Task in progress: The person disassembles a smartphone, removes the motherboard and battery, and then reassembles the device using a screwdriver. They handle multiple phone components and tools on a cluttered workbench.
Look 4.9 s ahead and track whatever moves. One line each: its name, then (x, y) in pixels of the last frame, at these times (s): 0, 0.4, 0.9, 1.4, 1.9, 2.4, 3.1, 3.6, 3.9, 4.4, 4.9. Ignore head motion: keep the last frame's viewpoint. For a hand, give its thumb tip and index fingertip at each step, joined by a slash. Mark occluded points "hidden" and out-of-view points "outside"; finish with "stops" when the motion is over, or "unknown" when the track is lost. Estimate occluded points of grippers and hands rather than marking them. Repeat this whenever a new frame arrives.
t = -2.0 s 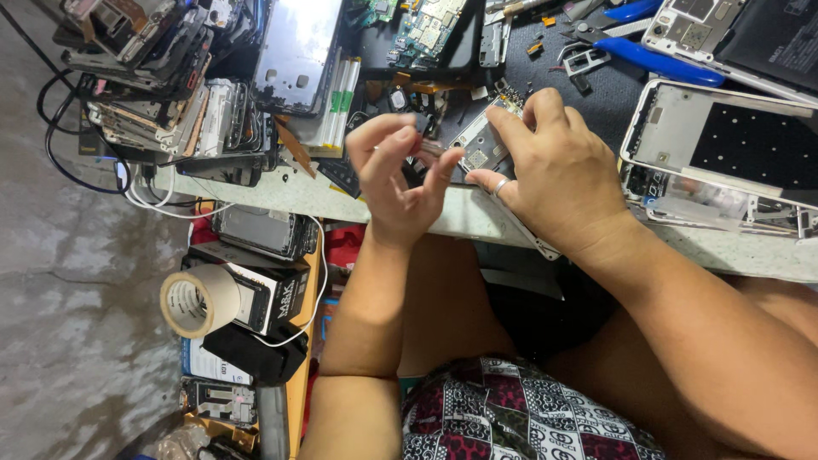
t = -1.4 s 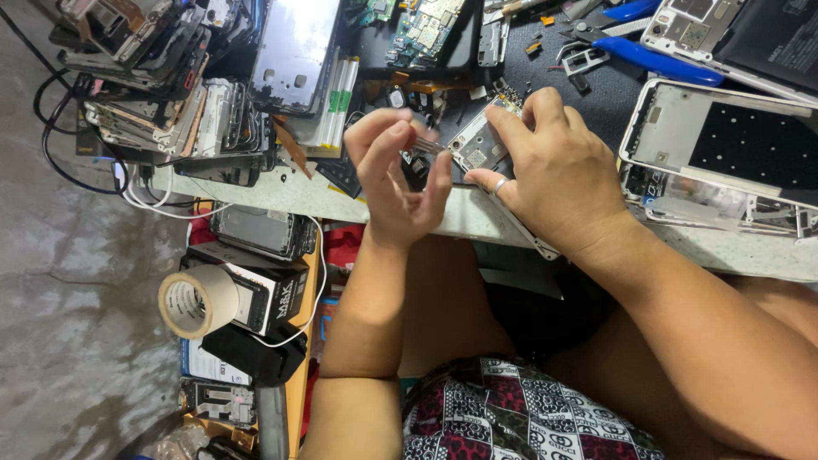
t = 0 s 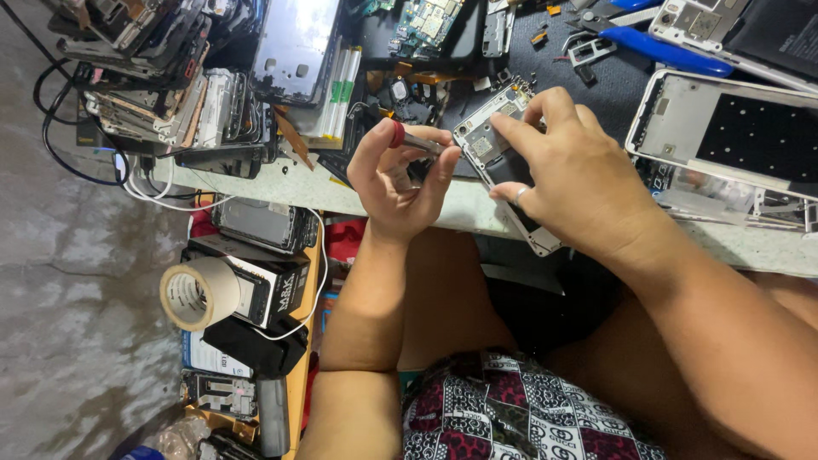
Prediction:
precision screwdriver with red cap: (422, 143) (427, 145) (448, 153) (464, 151) (471, 151) (466, 152) (474, 158) (470, 155) (472, 153) (461, 157) (421, 153)
left hand: (450, 151)/(382, 120) (458, 152)/(382, 121) (473, 162)/(420, 135) (475, 160)/(445, 133) (475, 163)/(454, 143) (485, 164)/(443, 130) (492, 161)/(461, 140) (480, 161)/(452, 136) (486, 162)/(456, 134) (476, 164)/(443, 138) (454, 165)/(381, 143)
right hand: (494, 196)/(496, 120) (481, 160)/(481, 146) (504, 175)/(501, 134) (503, 175)/(498, 137) (504, 175)/(501, 135) (505, 176)/(500, 136) (502, 178)/(503, 138) (507, 177)/(506, 139) (504, 176)/(505, 136) stops

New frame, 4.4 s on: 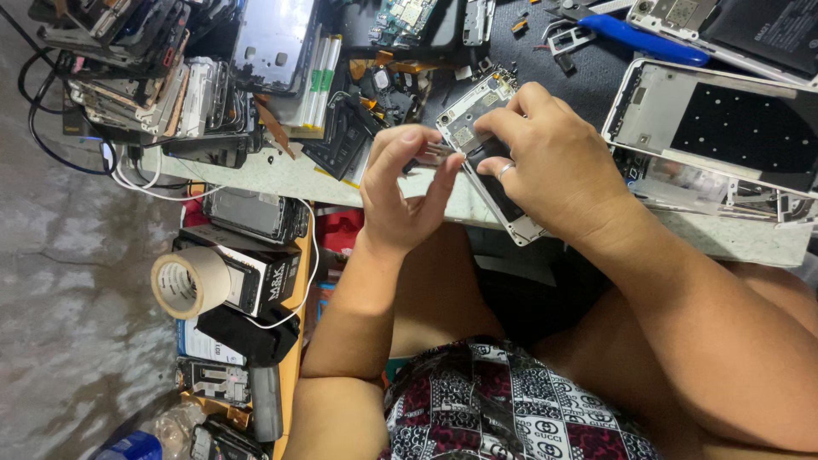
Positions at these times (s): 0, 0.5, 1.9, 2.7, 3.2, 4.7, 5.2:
precision screwdriver with red cap: (436, 149) (396, 144) (436, 192) (467, 204) (467, 202) (459, 143) (462, 151)
left hand: (454, 156)/(415, 131) (432, 157)/(354, 135) (457, 170)/(439, 143) (455, 174)/(455, 139) (450, 173)/(449, 152) (475, 152)/(463, 114) (466, 164)/(466, 113)
right hand: (479, 167)/(482, 127) (478, 170)/(481, 129) (503, 228)/(496, 174) (510, 219)/(498, 179) (510, 223)/(496, 170) (516, 206)/(489, 166) (516, 208)/(492, 163)

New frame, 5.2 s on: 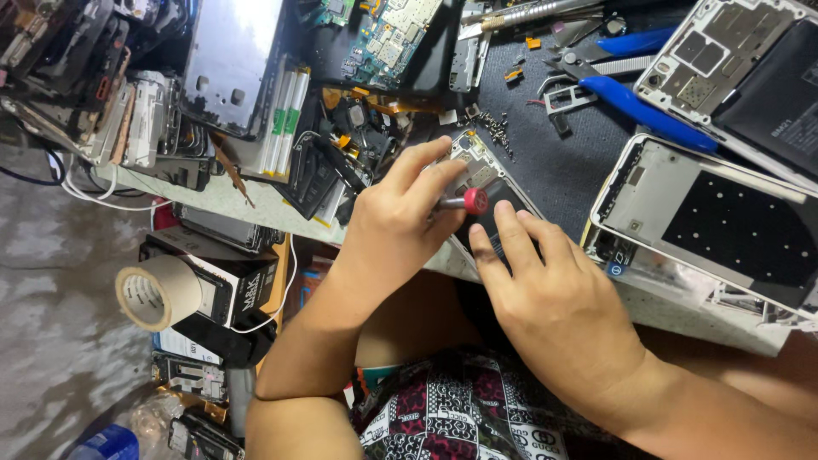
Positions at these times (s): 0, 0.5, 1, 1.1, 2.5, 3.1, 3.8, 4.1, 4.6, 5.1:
precision screwdriver with red cap: (452, 203) (430, 177) (437, 154) (440, 162) (474, 168) (471, 173) hidden hidden hidden (436, 240)
opened white smartphone with black battery: (492, 208) (484, 206) (485, 215) (486, 215) (493, 223) (494, 221) (483, 222) (476, 221) (477, 224) (483, 223)
left hand: (456, 213)/(459, 165) (455, 187)/(434, 145) (445, 163)/(388, 113) (444, 169)/(381, 121) (494, 172)/(460, 151) (492, 178)/(448, 158) (432, 288)/(410, 256) (493, 348)/(495, 312) (466, 331)/(468, 287) (466, 249)/(446, 217)
right hand: (507, 282)/(485, 227) (503, 283)/(481, 225) (503, 281)/(483, 226) (505, 280)/(483, 226) (510, 284)/(486, 234) (510, 287)/(486, 234) (511, 293)/(484, 237) stops

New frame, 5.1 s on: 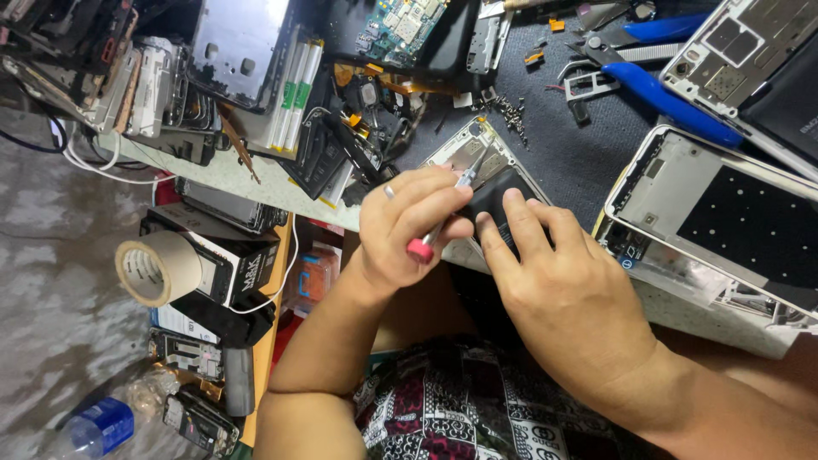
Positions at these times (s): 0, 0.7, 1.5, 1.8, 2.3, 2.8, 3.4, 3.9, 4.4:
precision screwdriver with red cap: (447, 212) (461, 211) (451, 204) (441, 211) (432, 211) (434, 149) (454, 130) hidden hidden
left hand: (477, 224)/(459, 188) (479, 204)/(472, 184) (473, 197)/(461, 181) (465, 197)/(455, 181) (450, 187)/(447, 170) (456, 149)/(421, 112) (468, 134)/(438, 111) (494, 127)/(499, 105) (508, 132)/(496, 110)

